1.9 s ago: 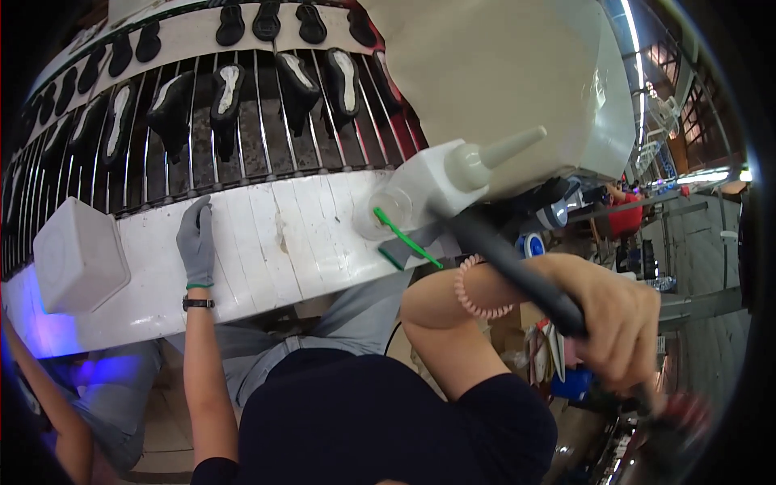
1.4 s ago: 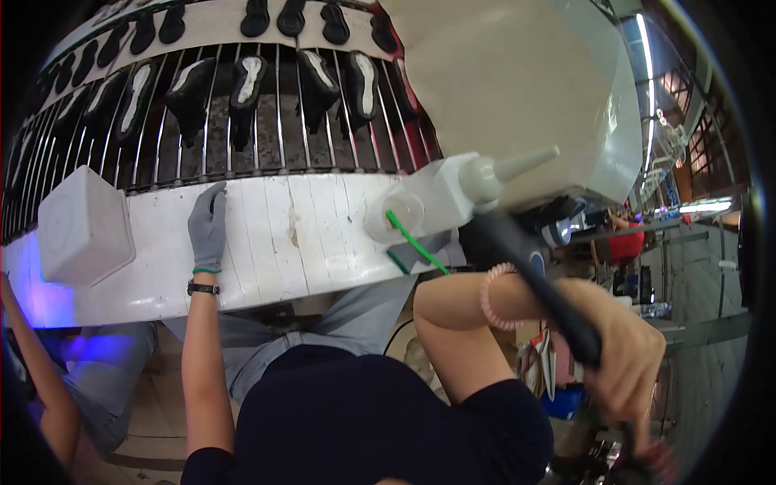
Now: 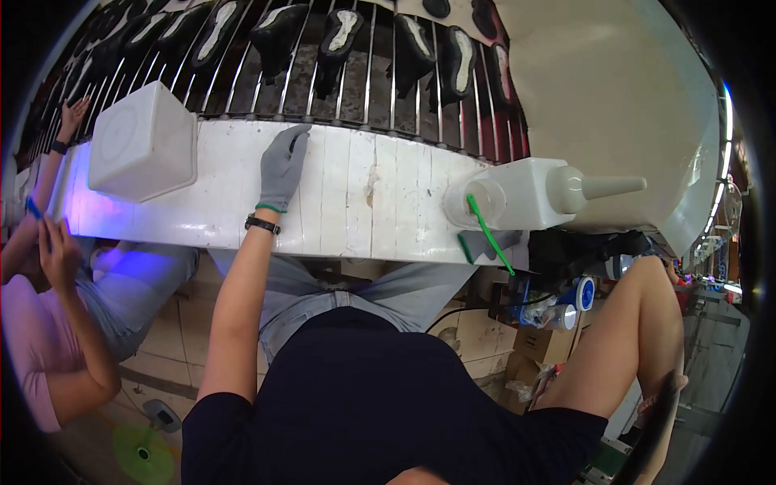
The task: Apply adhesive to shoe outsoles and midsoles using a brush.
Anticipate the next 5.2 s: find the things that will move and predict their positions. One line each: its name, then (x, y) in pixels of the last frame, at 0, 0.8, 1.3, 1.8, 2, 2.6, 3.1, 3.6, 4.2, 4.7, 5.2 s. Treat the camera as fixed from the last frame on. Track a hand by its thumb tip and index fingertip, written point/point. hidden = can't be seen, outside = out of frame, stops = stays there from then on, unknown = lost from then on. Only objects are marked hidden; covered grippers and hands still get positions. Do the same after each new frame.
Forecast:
long black massage hammer with back scratcher: (652, 434) (645, 396) (641, 384) (637, 413) (640, 441) (613, 455) (613, 483) outside outside (650, 467) (664, 435)
left hand: (302, 138)/(305, 128) (308, 138)/(309, 129) (300, 135)/(301, 128) (296, 141)/(298, 132) (305, 137)/(309, 129) (287, 133)/(295, 125) (307, 178)/(296, 178) outside outside (638, 482)/(632, 475) (653, 484)/(654, 451)
right hand: outside (652, 403)/(652, 398) (606, 441)/(607, 434) (587, 471)/(590, 455) outside/(600, 482) outside outside outside outside outside outside

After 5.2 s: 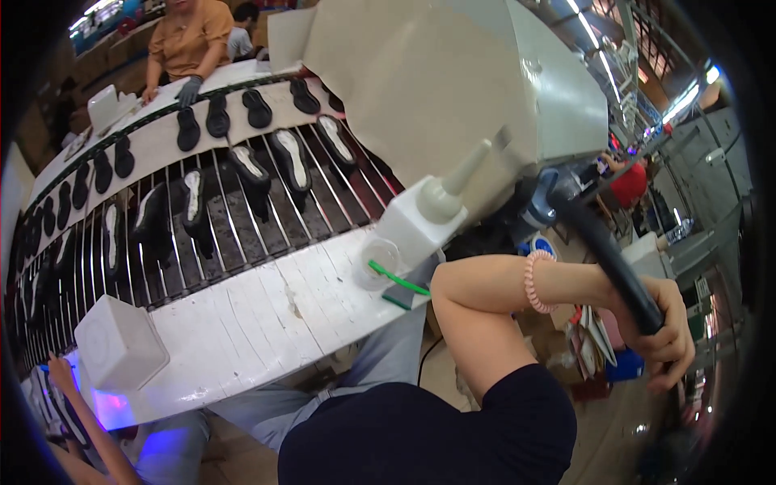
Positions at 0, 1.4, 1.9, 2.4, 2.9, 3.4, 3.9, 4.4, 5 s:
long black massage hammer with back scratcher: (645, 315) (557, 311) (565, 298) (570, 285) (491, 301) (302, 311) (332, 320) (385, 281) (573, 212)
right hand: (655, 391)/(642, 397) (614, 382)/(585, 384) (603, 368)/(590, 383) (620, 355)/(603, 379) (566, 304)/(598, 300) (300, 313)/(275, 275) (315, 350)/(306, 345) (354, 292)/(356, 296) (627, 232)/(608, 245)

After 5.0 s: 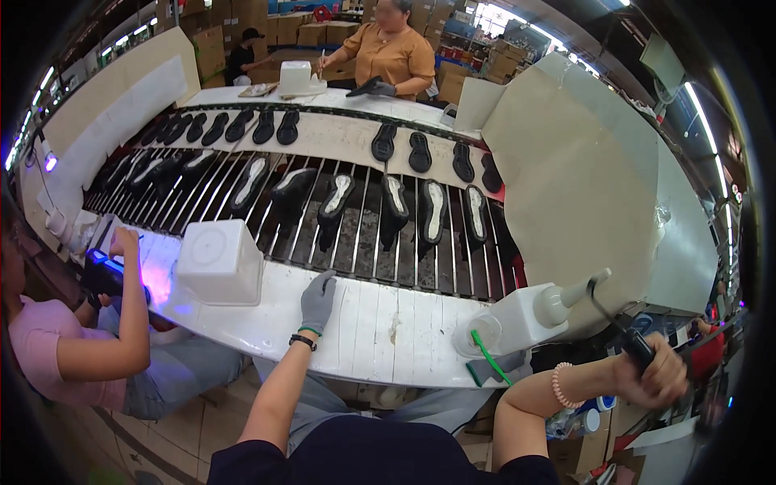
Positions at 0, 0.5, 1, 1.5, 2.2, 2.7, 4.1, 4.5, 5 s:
long black massage hammer with back scratcher: (643, 354) (586, 358) (486, 407) (565, 403) (632, 439) (626, 434) (627, 423) (625, 434) (664, 426)
left hand: (331, 281)/(332, 276) (330, 281)/(331, 273) (457, 341)/(465, 309) (519, 376)/(544, 340) (355, 272)/(353, 266) (329, 258)/(329, 251) (330, 257)/(331, 253) (338, 258)/(339, 253) (336, 259)/(337, 255)
right hand: (678, 388)/(658, 397) (579, 417)/(574, 389) (435, 390)/(434, 380) (614, 477)/outside outside outside/(611, 482) (639, 461)/(629, 466) (638, 470)/(628, 474) (663, 468)/(651, 480)

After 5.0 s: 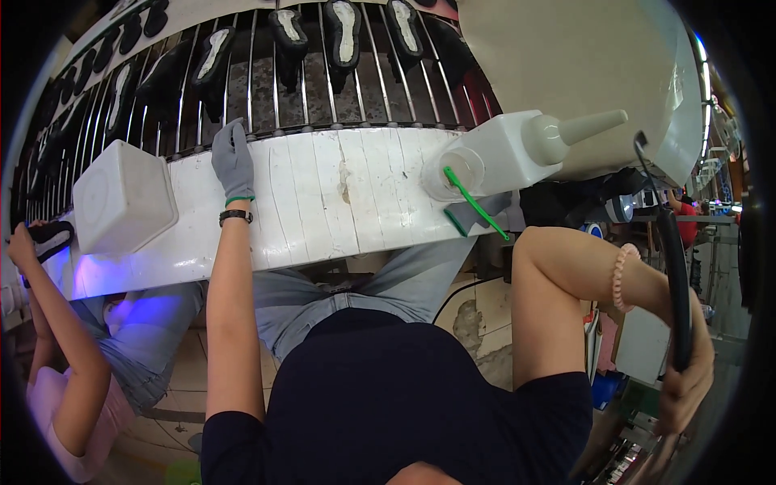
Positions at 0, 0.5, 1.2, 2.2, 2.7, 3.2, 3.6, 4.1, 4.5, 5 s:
long black massage hammer with back scratcher: (681, 352) (687, 347) (697, 340) (661, 373) (673, 356) (661, 357) (702, 340) (705, 335) (654, 363) (672, 362)

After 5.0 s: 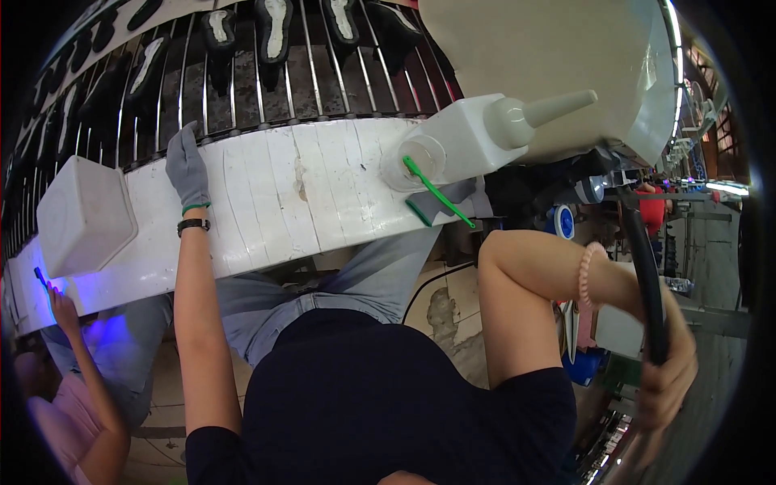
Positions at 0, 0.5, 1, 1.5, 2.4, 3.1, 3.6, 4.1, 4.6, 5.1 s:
long black massage hammer with back scratcher: (657, 348) (640, 359) (562, 319) (506, 285) (518, 256) (536, 296) stops
left hand: (185, 133)/(191, 125) (193, 145)/(197, 139) (174, 137)/(183, 128) (200, 138)/(194, 137) (222, 146)/(204, 135) (291, 149)/(277, 117) (316, 157)/(308, 122) (316, 157)/(304, 129) stops
right hand: (656, 415)/(643, 414) (631, 422)/(617, 430) (594, 321)/(590, 316) (518, 267)/(526, 260) (527, 257)/(537, 250) (232, 180)/(219, 151) (245, 204)/(245, 200) (252, 201)/(246, 201) stops

